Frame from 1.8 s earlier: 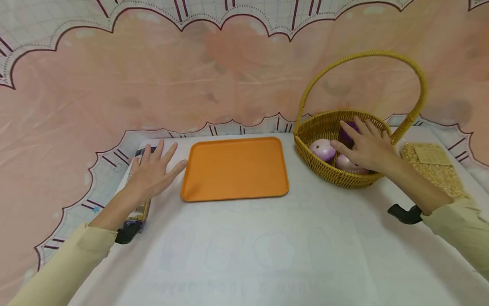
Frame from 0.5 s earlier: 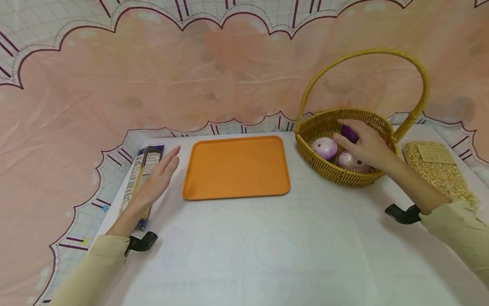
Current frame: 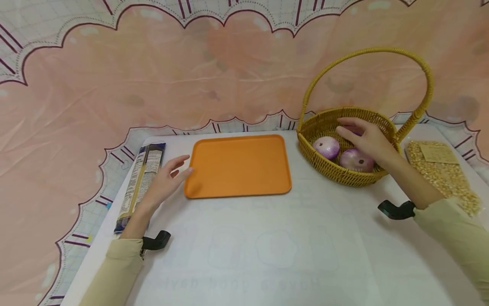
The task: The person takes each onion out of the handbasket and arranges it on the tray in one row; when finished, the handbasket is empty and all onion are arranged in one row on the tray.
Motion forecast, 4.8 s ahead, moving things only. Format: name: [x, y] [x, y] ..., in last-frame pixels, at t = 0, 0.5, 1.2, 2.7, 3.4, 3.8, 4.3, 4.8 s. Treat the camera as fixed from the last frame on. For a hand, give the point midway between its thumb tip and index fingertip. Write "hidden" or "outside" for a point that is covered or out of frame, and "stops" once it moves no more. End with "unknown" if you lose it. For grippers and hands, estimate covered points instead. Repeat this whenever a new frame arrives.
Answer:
left hand: [186, 163] [190, 170] [190, 177] [191, 179] unknown
right hand: [333, 125] [326, 128] [320, 131] [309, 140] [311, 137] [311, 136] [311, 144] [311, 139]

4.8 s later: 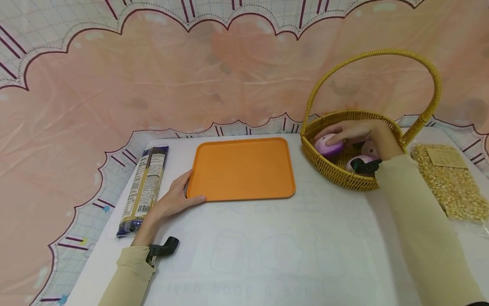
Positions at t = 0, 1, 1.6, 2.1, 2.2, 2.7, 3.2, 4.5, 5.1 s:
pale purple onion: [330, 144] [336, 113] [341, 118] [299, 117] [287, 123] [257, 138] [218, 139] [209, 147] [215, 146]
right hand: [315, 142] [329, 101] [330, 106] [294, 107] [283, 113] [248, 131] [210, 132] [200, 142] [207, 141]

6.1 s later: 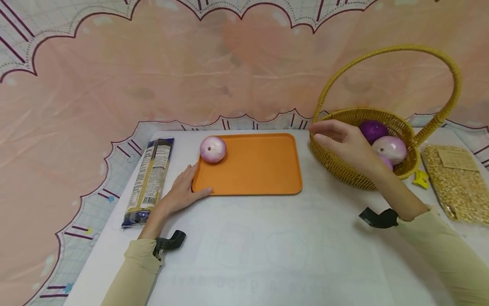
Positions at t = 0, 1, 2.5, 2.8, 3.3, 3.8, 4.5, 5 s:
right hand: [308, 132] [342, 121] [349, 106] [361, 100] [360, 109] [351, 118] [349, 125] [349, 124]

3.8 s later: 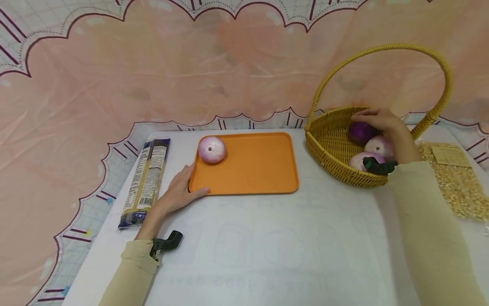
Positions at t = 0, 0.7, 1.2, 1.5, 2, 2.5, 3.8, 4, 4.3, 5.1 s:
dark purple onion: [364, 131] [361, 132] [361, 131] [360, 129] [360, 128] [358, 118] [361, 99] [356, 104] [350, 107] [336, 120]
right hand: [346, 116] [344, 123] [344, 123] [341, 121] [343, 119] [342, 106] [354, 83] [348, 86] [339, 91] [320, 108]

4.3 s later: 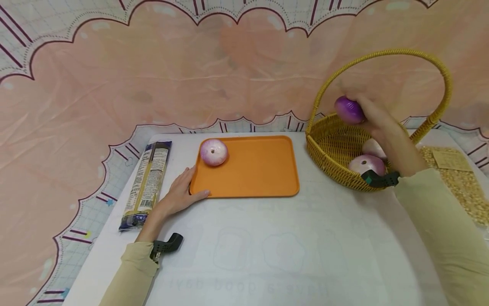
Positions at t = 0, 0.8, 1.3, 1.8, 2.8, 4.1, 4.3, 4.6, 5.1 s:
dark purple onion: [350, 110] [336, 123] [325, 132] [309, 137] [281, 143] [251, 147] stops
right hand: [339, 94] [321, 111] [309, 122] [292, 130] [264, 138] [235, 145] stops

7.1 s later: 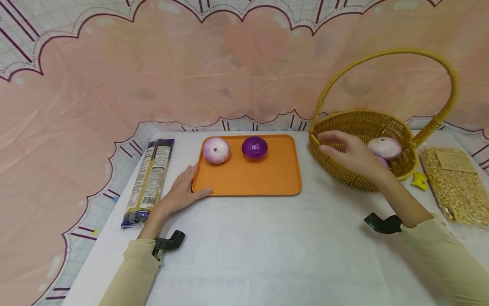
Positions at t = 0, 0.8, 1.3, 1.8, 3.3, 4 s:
pale purple onion: [374, 165] [374, 165] [367, 165] [364, 164] [359, 146] [335, 143]
right hand: [314, 143] [344, 156] [347, 161] [347, 166] [340, 142] [321, 136]

